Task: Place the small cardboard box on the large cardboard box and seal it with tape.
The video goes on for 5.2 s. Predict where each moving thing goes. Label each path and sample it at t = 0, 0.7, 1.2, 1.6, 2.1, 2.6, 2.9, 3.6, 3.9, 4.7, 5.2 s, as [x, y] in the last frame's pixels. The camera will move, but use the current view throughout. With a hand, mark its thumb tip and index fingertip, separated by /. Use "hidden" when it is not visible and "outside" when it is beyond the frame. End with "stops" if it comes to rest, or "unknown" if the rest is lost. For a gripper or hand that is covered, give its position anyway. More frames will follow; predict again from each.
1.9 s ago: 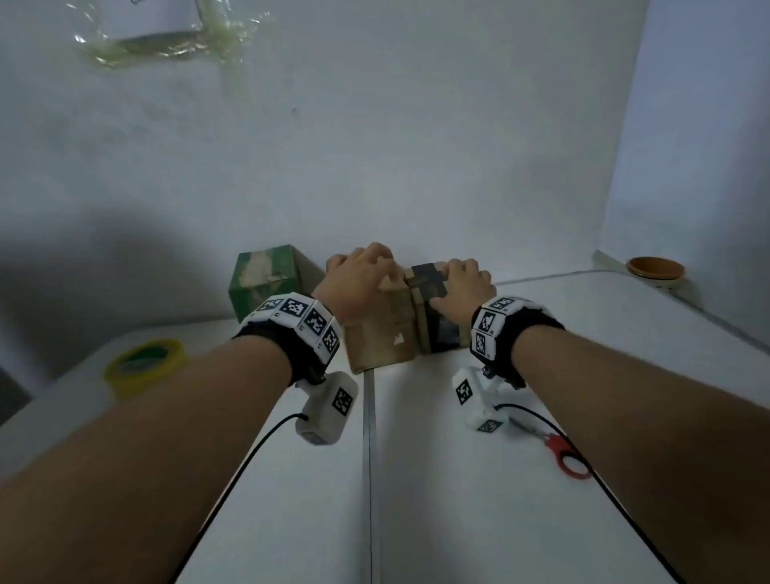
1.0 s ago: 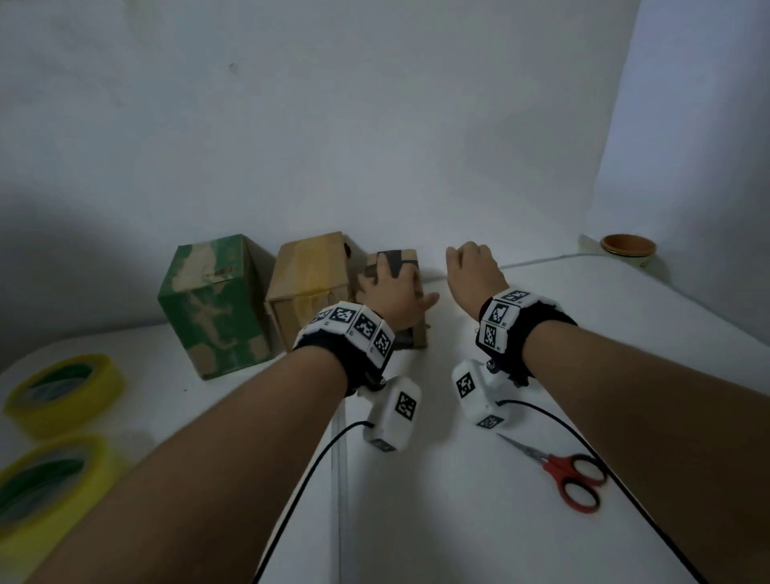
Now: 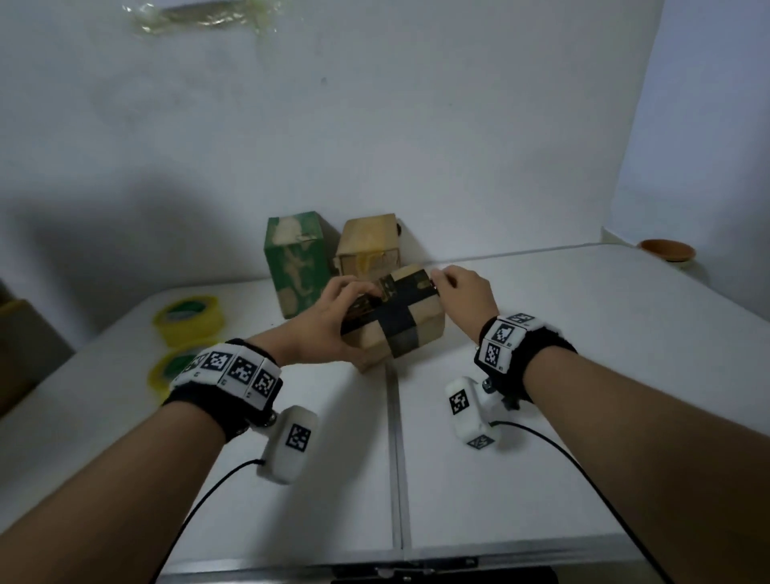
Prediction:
small cardboard box with black tape: [395, 317] [386, 309] [385, 309] [380, 316] [380, 326] [386, 350] [384, 346] [351, 348] stops
left hand: [370, 360]/[381, 295] [358, 315]/[356, 272] [363, 320]/[361, 263] [356, 277]/[352, 264] [331, 289]/[343, 300] [339, 329]/[334, 343] [358, 333]/[354, 305] [339, 346]/[345, 334] [355, 343]/[359, 330] [357, 330]/[364, 331] [350, 325]/[358, 324]
right hand: [436, 270]/[438, 290] [422, 280]/[419, 269] [407, 262]/[409, 288] [406, 262]/[403, 267] [386, 296]/[385, 296] [401, 305]/[431, 299] [412, 299]/[437, 295] [376, 318]/[375, 308] [370, 324]/[376, 325] [364, 324]/[379, 331] [355, 334]/[379, 331]

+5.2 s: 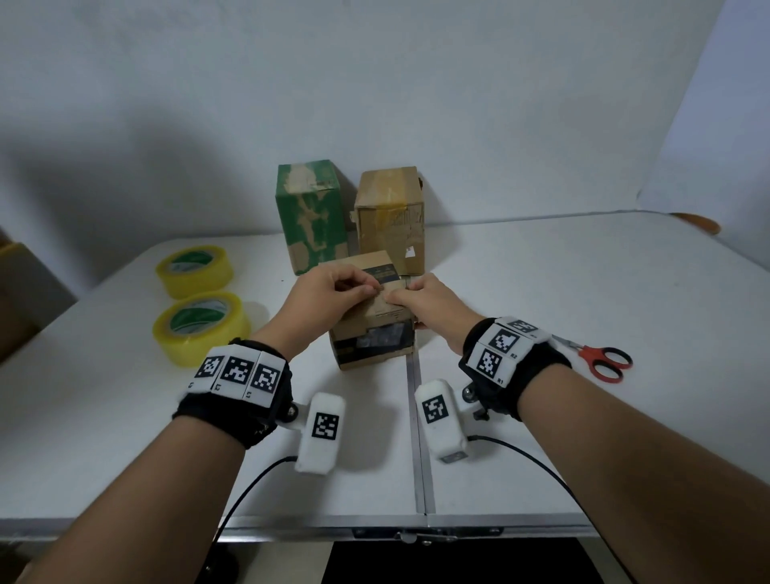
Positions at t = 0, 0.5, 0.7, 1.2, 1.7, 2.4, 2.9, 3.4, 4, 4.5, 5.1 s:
small cardboard box with black tape: [372, 313] [367, 310] [367, 310] [367, 310] [367, 310] [374, 313] [375, 311] [386, 300] [425, 298] stops
yellow tape roll: [201, 326] [201, 326] [222, 303] [315, 180] [406, 192] [456, 286] [456, 283] [457, 281] [467, 283] [471, 284] [491, 299]
left hand: [373, 283]/[381, 283] [232, 348]/[222, 328] [230, 318]/[230, 303] [316, 236]/[316, 207] [397, 252]/[394, 229] [384, 313]/[389, 291] [387, 314]/[393, 298] [403, 296]/[399, 277] [460, 247]/[460, 241] [461, 246]/[459, 246] [439, 223]/[439, 237]
right hand: [377, 293]/[400, 291] [368, 230]/[373, 230] [362, 230]/[357, 229] [369, 124]/[347, 136] [433, 153]/[436, 137] [463, 243]/[459, 233] [468, 240]/[466, 231] [465, 239]/[465, 231] [473, 256]/[466, 238] [471, 257]/[468, 239] [469, 236]/[475, 270]

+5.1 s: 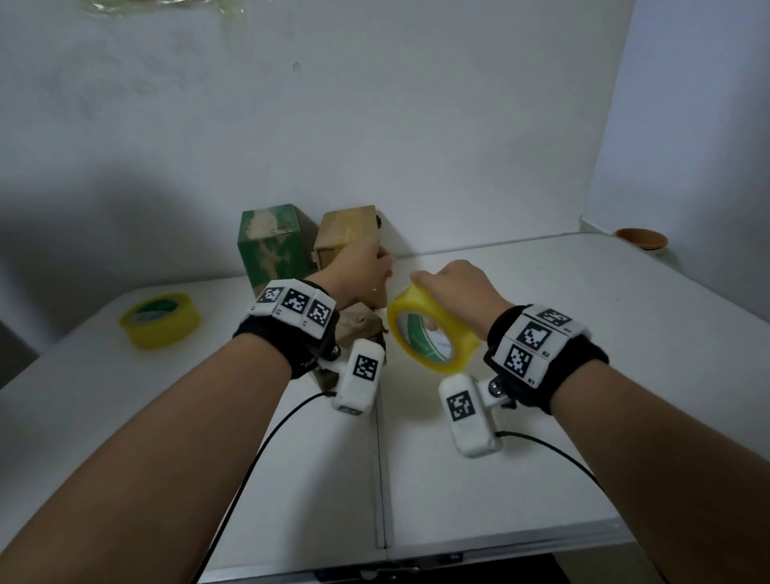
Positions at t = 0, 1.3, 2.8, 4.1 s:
yellow tape roll: [431, 330] [415, 334] [415, 342] [423, 344]
left hand: [389, 259]/[389, 273] [383, 310]/[385, 310] [381, 303]/[381, 306] [390, 299]/[384, 305]
right hand: [414, 271]/[425, 301] [407, 291]/[426, 326] [382, 330]/[399, 323] [380, 318]/[410, 330]

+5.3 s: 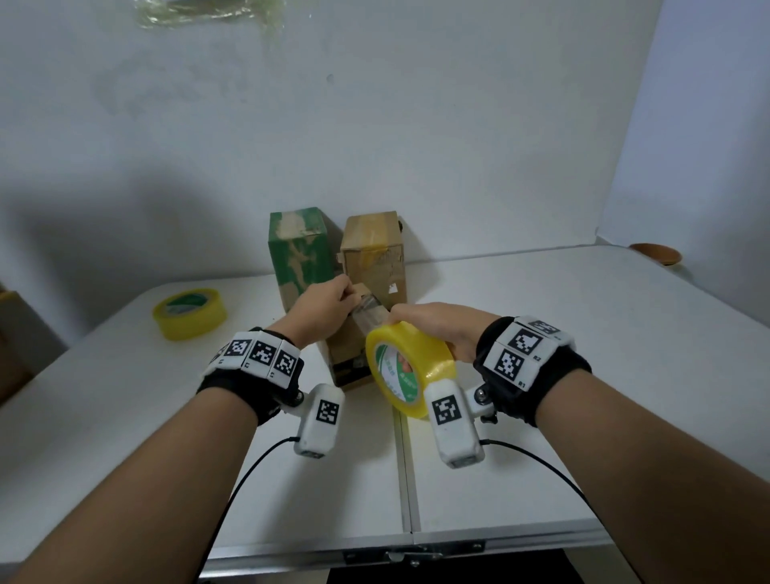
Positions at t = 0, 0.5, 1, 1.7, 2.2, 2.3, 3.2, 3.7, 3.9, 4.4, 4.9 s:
small cardboard box with black tape: [349, 343] [349, 343] [349, 343] [353, 347] [351, 338] [349, 338] [351, 337] [352, 333] [353, 330] [367, 327] [370, 324]
yellow tape roll: [409, 367] [407, 369] [408, 369] [407, 373] [407, 373] [407, 375] [407, 372] [407, 370] [408, 329] [382, 241] [384, 232]
left hand: [357, 291]/[351, 301] [361, 293]/[354, 301] [367, 297]/[361, 302] [356, 303]/[362, 299] [362, 316]/[374, 303] [359, 315]/[367, 301] [359, 361]/[373, 302] [368, 359]/[365, 292] [373, 340]/[365, 284] [358, 278]/[359, 277] [381, 306]/[365, 263]
right hand: [383, 323]/[390, 350] [381, 321]/[391, 338] [387, 323]/[388, 345] [385, 327]/[386, 347] [387, 327]/[390, 345] [389, 327]/[391, 345] [388, 322]/[390, 348] [386, 315]/[393, 339] [389, 271]/[392, 306] [378, 186]/[380, 217] [384, 188]/[366, 223]

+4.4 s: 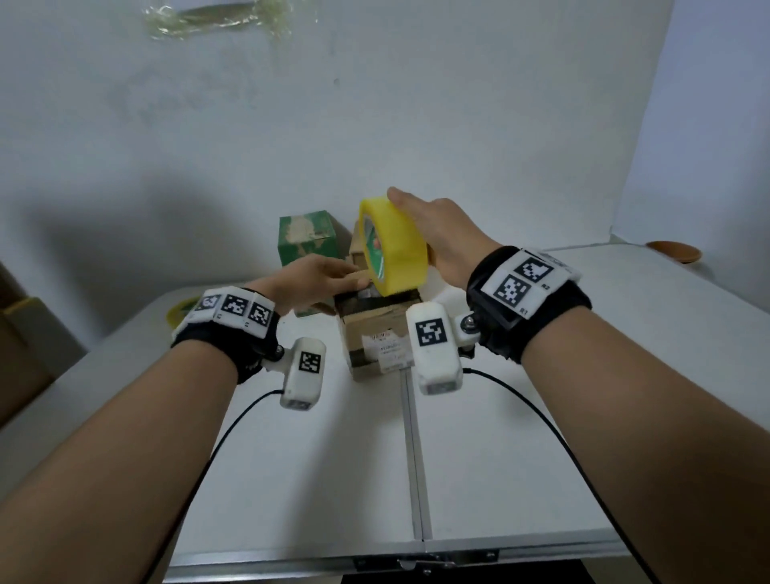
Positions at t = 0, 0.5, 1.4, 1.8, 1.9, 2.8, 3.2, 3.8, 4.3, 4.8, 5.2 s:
small cardboard box with black tape: [378, 331] [379, 327] [377, 324] [377, 321] [377, 322] [382, 318] [382, 319] [383, 317] [382, 315] [380, 315] [380, 309]
yellow tape roll: [392, 246] [393, 236] [413, 295] [421, 334] [421, 335] [420, 354] stops
red-handled scissors: [591, 391] [591, 391] [591, 391] [591, 391] [591, 391] [591, 391] [591, 391] [521, 379] [479, 376] [468, 322] [405, 243]
left hand: [368, 282]/[369, 281] [391, 311]/[375, 267] [390, 300]/[367, 266] [393, 297]/[365, 261] [392, 297]/[364, 261] [389, 314]/[382, 250] [390, 313]/[403, 265] [389, 311]/[400, 264] [392, 311]/[402, 264] [391, 312]/[402, 265] [384, 313]/[382, 276]
right hand: [387, 190]/[389, 221] [394, 192]/[375, 228] [414, 238]/[398, 278] [423, 285]/[410, 315] [424, 286]/[410, 316] [409, 308]/[407, 333] [421, 299]/[415, 329] [500, 361]/[498, 362] [483, 383]/[491, 375] [466, 328]/[472, 329] [406, 268]/[397, 251]

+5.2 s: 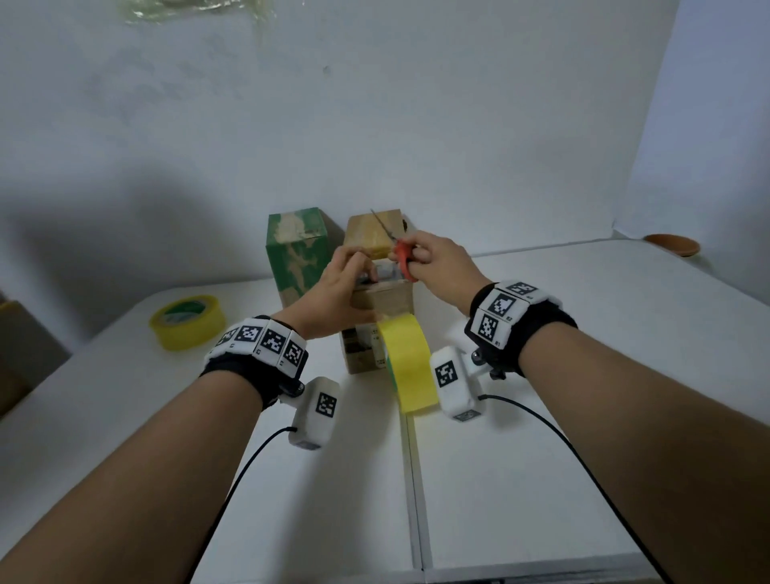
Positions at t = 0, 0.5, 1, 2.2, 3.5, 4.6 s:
yellow tape roll: [408, 362] [408, 362] [381, 361] [373, 381] stops
red-handled scissors: [399, 248] [397, 264] [397, 269] [388, 271] [427, 321] [417, 315]
left hand: [379, 317]/[376, 278] [327, 267]/[334, 260] [383, 309]/[386, 312] [383, 326]/[382, 332] stops
right hand: [402, 269]/[391, 251] [401, 275]/[392, 262] [400, 281]/[394, 265] [385, 282]/[389, 266] [410, 327]/[423, 336] [410, 324]/[427, 327]

